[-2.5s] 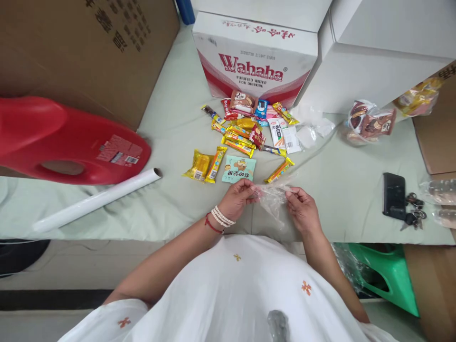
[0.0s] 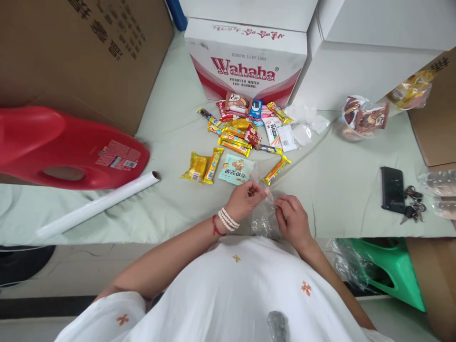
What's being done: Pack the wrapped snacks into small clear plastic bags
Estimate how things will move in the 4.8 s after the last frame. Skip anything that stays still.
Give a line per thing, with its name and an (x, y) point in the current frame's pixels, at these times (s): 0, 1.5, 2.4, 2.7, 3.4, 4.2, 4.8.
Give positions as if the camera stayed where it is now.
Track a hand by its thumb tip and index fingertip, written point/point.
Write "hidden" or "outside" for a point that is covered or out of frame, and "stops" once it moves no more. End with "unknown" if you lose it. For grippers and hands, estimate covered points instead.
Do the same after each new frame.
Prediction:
clear plastic sheet: (264, 209) (256, 204) (262, 207) (267, 207) (274, 203) (272, 205) (268, 213)
left hand: (269, 191)/(262, 196) (251, 190)/(246, 204) (242, 186)/(241, 198) (259, 192)/(252, 199) (264, 235)/(266, 216) (251, 210)/(257, 200) (248, 211)/(253, 193)
right hand: (279, 208)/(272, 204) (281, 200)/(276, 203) (291, 184)/(290, 191) (296, 187)/(294, 193) (300, 180)/(299, 187) (302, 188)/(299, 193) (229, 138)/(226, 135)

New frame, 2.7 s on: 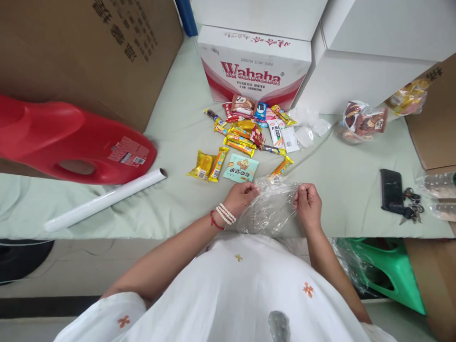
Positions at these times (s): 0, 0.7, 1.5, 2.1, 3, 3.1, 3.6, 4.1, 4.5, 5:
clear plastic sheet: (271, 204) (278, 201) (275, 203) (272, 211) (272, 211) (272, 211) (272, 211) (269, 206) (267, 193) (276, 198)
brown snack packet: (243, 105) (243, 105) (243, 105) (243, 105) (272, 182) (269, 200) (263, 194) (268, 195) stops
left hand: (264, 190)/(257, 196) (268, 231)/(271, 214) (255, 207)/(261, 198) (252, 209)/(257, 191) (254, 216)/(255, 187) (254, 216)/(254, 187) (248, 210)/(249, 186) (233, 220)/(237, 221) (237, 178)/(232, 172) (256, 198)/(265, 191)
right hand: (300, 185)/(297, 192) (303, 180)/(302, 187) (305, 187)/(302, 192) (236, 137)/(233, 134) (275, 175)/(268, 179) (270, 195)/(267, 198) (268, 199)/(259, 187) (293, 229)/(286, 229) (295, 182)/(292, 183) (273, 171)/(268, 170)

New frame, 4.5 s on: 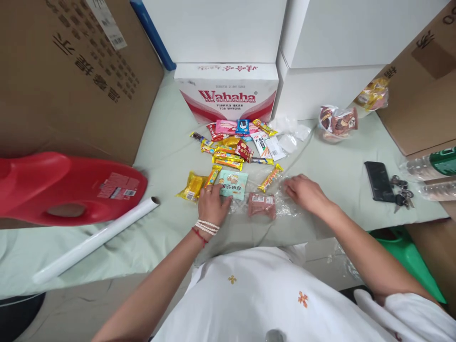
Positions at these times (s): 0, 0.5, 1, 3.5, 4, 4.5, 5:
clear plastic sheet: (261, 203) (271, 206) (256, 204) hidden (350, 106) stops
brown snack packet: (261, 205) (263, 204) (260, 203) hidden (348, 106) stops
clear plastic sheet: (288, 143) (288, 143) (288, 143) (288, 143) (289, 142) (281, 186) (269, 190)
crumpled clear plastic piece: hidden hidden hidden hidden (297, 130) (284, 176) (293, 177)
left hand: (229, 193)/(224, 188) (251, 210)/(259, 202) (218, 203)/(214, 192) (202, 235)/(204, 232) (197, 234)/(201, 233) (277, 208)/(267, 191) (261, 188)/(257, 194)
right hand: (286, 188)/(283, 189) (263, 181)/(259, 180) (267, 214)/(250, 211) unknown

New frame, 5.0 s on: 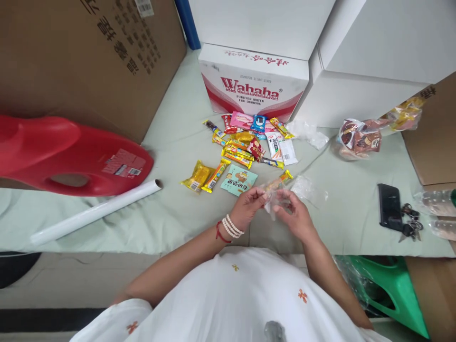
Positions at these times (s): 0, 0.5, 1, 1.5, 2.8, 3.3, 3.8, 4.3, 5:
clear plastic sheet: (276, 197) (271, 200) (265, 201) (260, 203) (267, 193) (270, 200) (266, 205) (266, 212) (257, 220)
left hand: (269, 194)/(263, 199) (254, 186)/(251, 193) (247, 184)/(246, 189) (263, 198)/(258, 200) (238, 212)/(239, 207) (271, 212)/(265, 199) (240, 192)/(232, 192) (230, 189)/(229, 192) (227, 220)/(230, 209)
right hand: (280, 201)/(279, 195) (293, 199)/(293, 199) (279, 195)/(280, 195) (279, 195)/(277, 197) (290, 203)/(292, 205) (282, 210)/(282, 213) (300, 201)/(303, 203) (293, 207)/(291, 206) (291, 208)/(290, 211)

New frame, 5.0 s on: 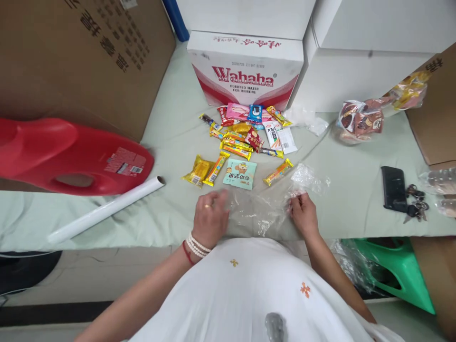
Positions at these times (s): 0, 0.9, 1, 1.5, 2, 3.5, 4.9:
clear plastic sheet: (259, 209) (269, 208) (269, 208) (256, 206) (264, 207) (263, 215) (257, 214)
crumpled clear plastic piece: (305, 177) (303, 173) (315, 153) (313, 129) stops
bunch of yellow snack bars: (236, 148) (236, 148) (236, 148) (236, 148) (236, 148) (230, 150) (259, 202)
left hand: (230, 211)/(232, 200) (236, 225)/(243, 198) (235, 227)/(240, 199) (233, 228)/(233, 192) (238, 203)/(243, 195) (248, 221)/(246, 197) (214, 239)/(231, 231)
right hand: (293, 196)/(292, 199) (309, 176)/(307, 170) (317, 160)/(315, 155) (266, 219)/(257, 203) (255, 231)/(247, 216) (236, 155)/(237, 146) (277, 242)/(271, 228)

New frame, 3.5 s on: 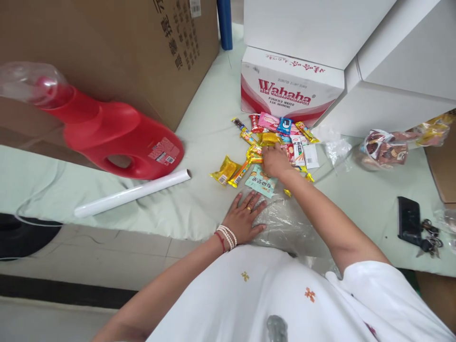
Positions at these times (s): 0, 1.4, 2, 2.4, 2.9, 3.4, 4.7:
clear plastic sheet: (281, 224) (275, 222) (277, 210) (277, 208) (288, 212) (269, 208) (289, 213)
bunch of yellow snack bars: (256, 156) (279, 211) (279, 211) (279, 211) (284, 212) (272, 210) (284, 213)
left hand: (266, 227)/(266, 203) (231, 240)/(249, 234) (249, 193)/(247, 196) (242, 205)/(248, 202) (271, 214)/(277, 206) (241, 199)/(248, 195) (274, 209)/(276, 208)
right hand: (263, 162)/(264, 153) (295, 253)/(290, 238) (304, 206)/(304, 213) (303, 213)/(295, 196) (285, 188)/(280, 185) (287, 221)/(270, 216) (307, 211)/(308, 215)

